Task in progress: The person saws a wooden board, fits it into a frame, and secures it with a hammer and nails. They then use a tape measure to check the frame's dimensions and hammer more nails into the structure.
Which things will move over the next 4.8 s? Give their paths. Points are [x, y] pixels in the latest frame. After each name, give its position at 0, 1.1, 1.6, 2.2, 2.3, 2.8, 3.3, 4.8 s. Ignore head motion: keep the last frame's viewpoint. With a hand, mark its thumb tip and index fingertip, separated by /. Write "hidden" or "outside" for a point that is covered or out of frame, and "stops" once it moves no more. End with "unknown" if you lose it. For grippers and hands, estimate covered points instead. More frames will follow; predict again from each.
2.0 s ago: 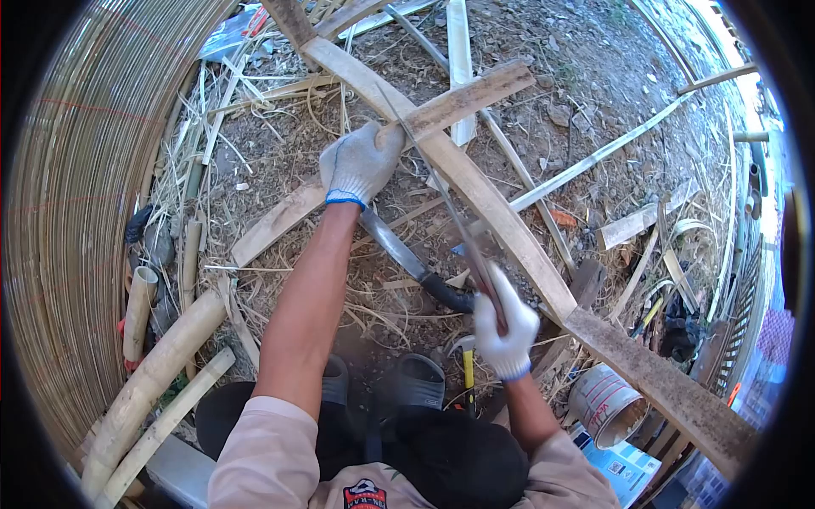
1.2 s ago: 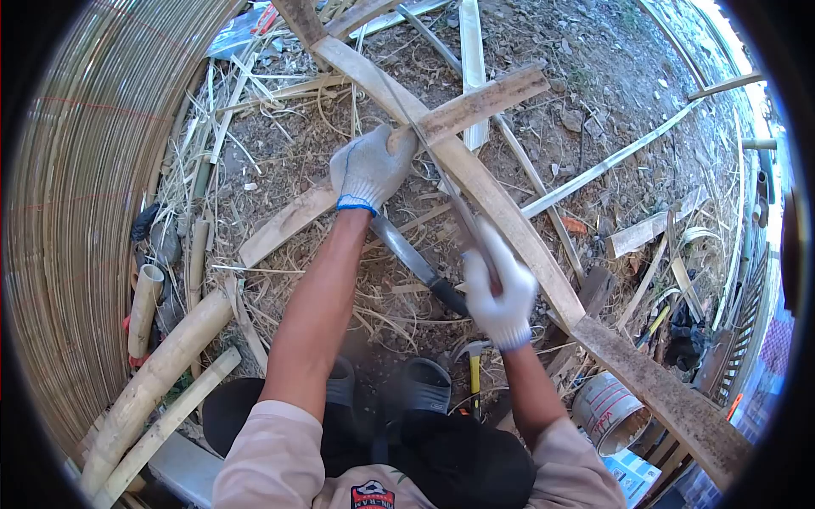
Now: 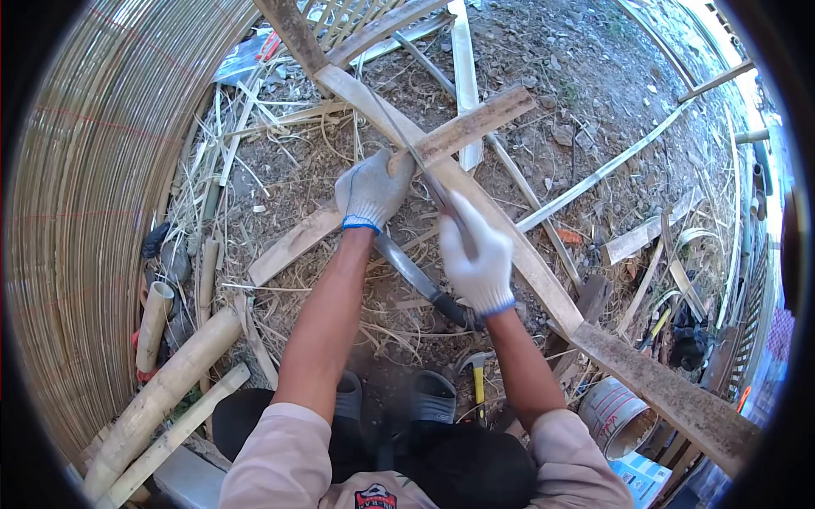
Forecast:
hand saw with brown handle: [429, 178] [447, 212] [466, 244] [461, 230] [430, 188] [447, 210] [470, 256] [441, 211]
left hand: [409, 155]/[390, 171] [408, 157]/[391, 170] [407, 158]/[389, 171] [409, 155]/[391, 168] [407, 154]/[390, 168] [404, 153]/[390, 169] [404, 154]/[388, 168] [410, 189]/[391, 168]
right hand: [448, 224]/[456, 193] [467, 269]/[476, 236] [491, 319]/[502, 286] [485, 301]/[495, 267] [450, 234]/[460, 202] [468, 278]/[481, 248] [493, 329]/[502, 300] [460, 272]/[474, 239]

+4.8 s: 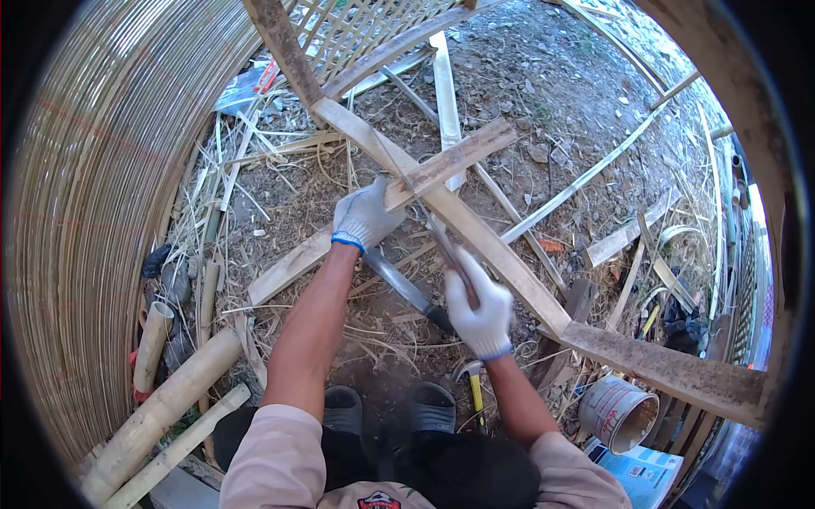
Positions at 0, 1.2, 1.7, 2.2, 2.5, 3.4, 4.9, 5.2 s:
hand saw with brown handle: [430, 223] [416, 198] [416, 194] [436, 242] [426, 224] [436, 243] [408, 195] [429, 234]
wooden board: [363, 216] [362, 217] [362, 215] [361, 218] [363, 221] [353, 208] stops
left hand: [401, 208]/[383, 190] [401, 210]/[385, 187] [403, 206]/[386, 186] [402, 219]/[390, 195] [404, 222]/[390, 191] [397, 208]/[394, 202] [392, 172]/[375, 187] [391, 173]/[374, 190]
right hand: [450, 276]/[461, 246] [430, 237]/[440, 211] [430, 234]/[439, 210] [454, 297]/[467, 267] [442, 273]/[455, 244] [456, 311]/[470, 280] [424, 246]/[436, 215] [443, 287]/[457, 256]

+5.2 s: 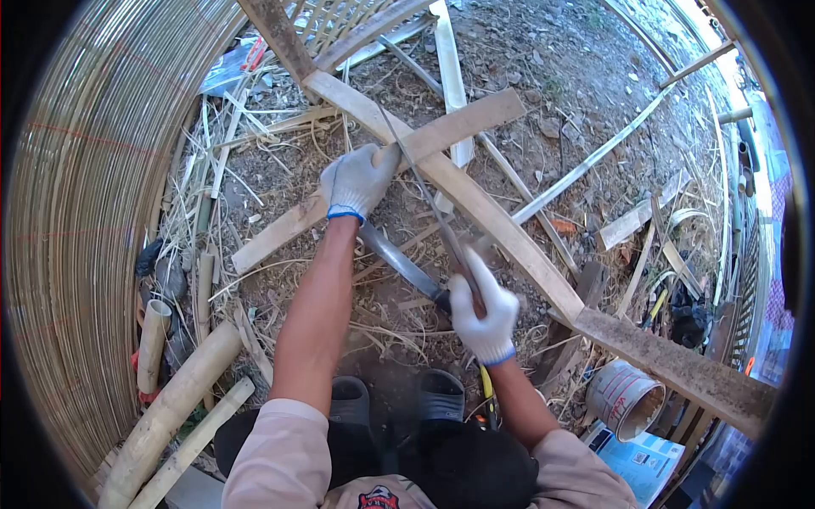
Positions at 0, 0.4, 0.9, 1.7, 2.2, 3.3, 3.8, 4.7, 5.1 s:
hand saw with brown handle: [439, 219] [447, 238] [441, 220] [444, 232] [448, 233] [414, 178] [432, 216] [437, 218] [433, 211]
wooden board: [348, 186] [347, 187] [345, 188] [344, 186] [346, 187] [336, 182] [331, 184] [319, 192] [311, 200]
left hand: [394, 150]/[375, 169] [397, 147]/[380, 165] [397, 145]/[377, 165] [392, 146]/[376, 164] [393, 145]/[377, 165] [385, 135]/[377, 159] [375, 125]/[365, 150] stops
right hand: [455, 278]/[471, 244] [466, 295]/[479, 265] [453, 271]/[467, 238] [465, 292]/[477, 261] [464, 294]/[477, 265] [433, 234]/[445, 201] [457, 281]/[468, 249] [457, 277]/[470, 245] [456, 267]/[464, 237]

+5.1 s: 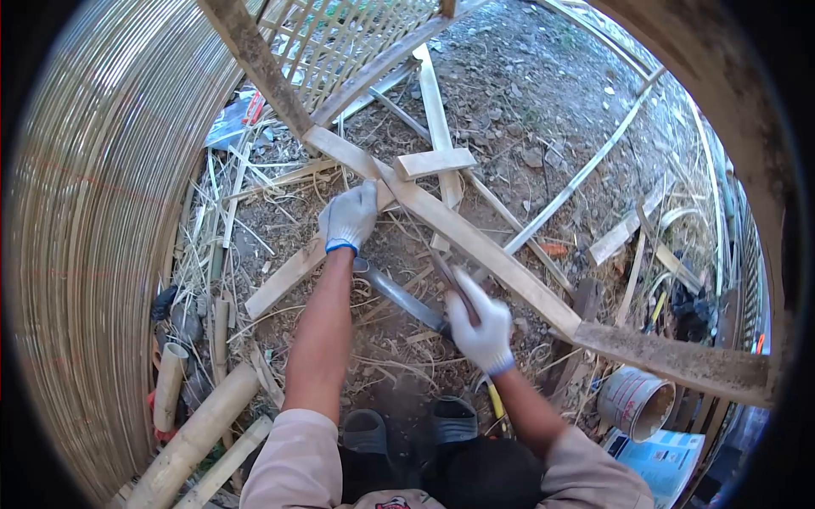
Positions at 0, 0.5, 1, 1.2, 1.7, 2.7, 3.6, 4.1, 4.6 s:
hand saw with brown handle: [430, 251] [498, 336] [512, 375] [509, 398] stops
wooden board: [320, 248] [305, 267] [265, 218] [285, 193] [147, 202] [582, 270] [528, 188] [493, 186] [558, 244]
left hand: [369, 178]/[366, 198] [391, 224]/[363, 197] [247, 88]/[227, 71] [274, 136]/[250, 72] [87, 151]/[105, 93] [653, 325]/[681, 139] [440, 172]/[395, 92] [537, 235]/[464, 2] [627, 307]/[611, 123]
right hand: [453, 299]/[459, 271] [553, 401]/[543, 388] [553, 411]/[570, 397] [527, 393]/[542, 362] [385, 202]/[404, 169] [519, 297]/[573, 229] [489, 240]/[539, 190] [461, 226]/[510, 189] [522, 272]/[560, 227]

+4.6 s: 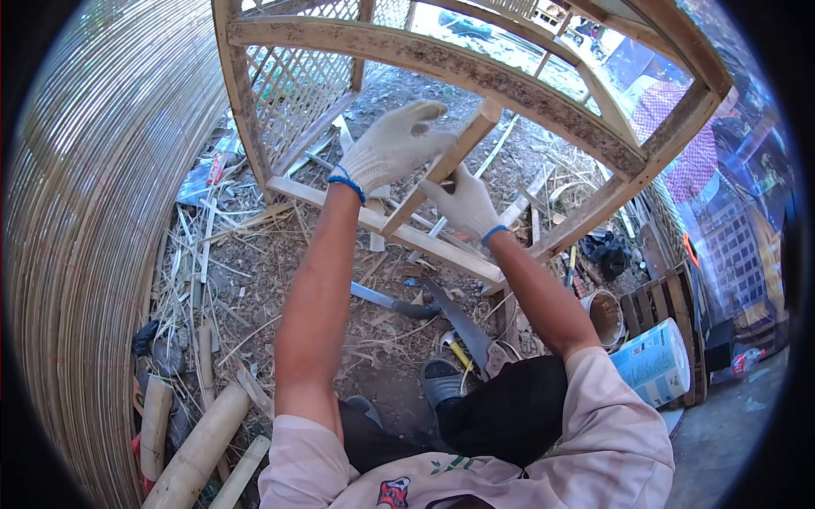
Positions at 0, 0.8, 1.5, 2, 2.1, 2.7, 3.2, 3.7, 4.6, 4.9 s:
wooden board: [439, 172] [440, 172] [410, 154] [412, 151] [412, 152] [410, 154] [451, 162] [423, 153] [423, 152] [412, 153]
left hand: [452, 142]/[436, 105] [467, 162]/[453, 132] [393, 116]/[408, 115] [403, 119]/[415, 112] [410, 116]/[420, 110] [395, 117]/[392, 102] [469, 153]/[461, 126] [386, 180]/[379, 162] [419, 187]/[403, 168] [416, 187]/[400, 171]
right hand: [425, 184]/[440, 169] [420, 186]/[444, 167] [415, 171]/[422, 165] [412, 166]/[423, 134] [408, 169]/[418, 132] [404, 170]/[420, 139] [429, 176]/[443, 153] [422, 158]/[432, 139] [426, 199]/[438, 181] [449, 351]/[452, 342]

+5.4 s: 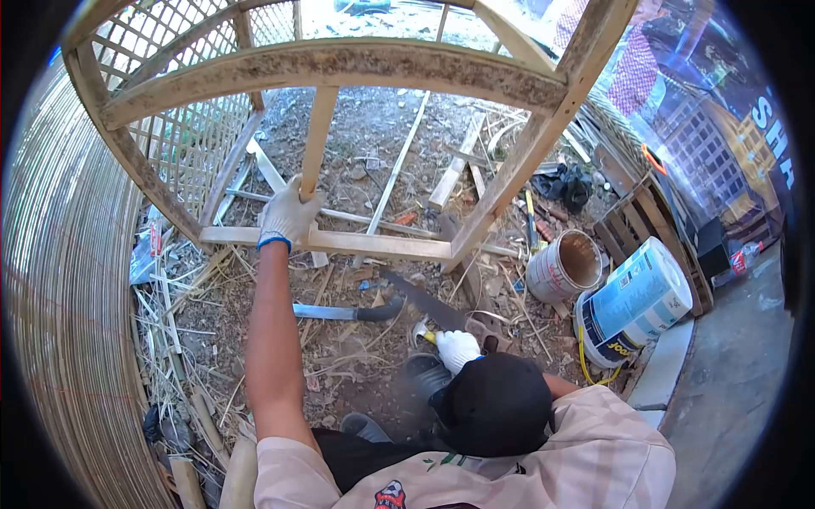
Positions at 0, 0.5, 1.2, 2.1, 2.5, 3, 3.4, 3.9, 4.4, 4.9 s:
claw hammer with yellow and black handle: [439, 341] [441, 327] [348, 191] [386, 239] [426, 178] [372, 162] [411, 159] [360, 159] [429, 160] [379, 182]
right hand: [443, 345]/[444, 340] [437, 332]/[433, 322] [344, 191]/[334, 184] [385, 245]/[377, 234] [444, 172]/[405, 182] [380, 150]/[365, 190] [423, 151]/[398, 191] [389, 141]/[368, 182] [424, 131]/[410, 168] [383, 160]/[383, 203]

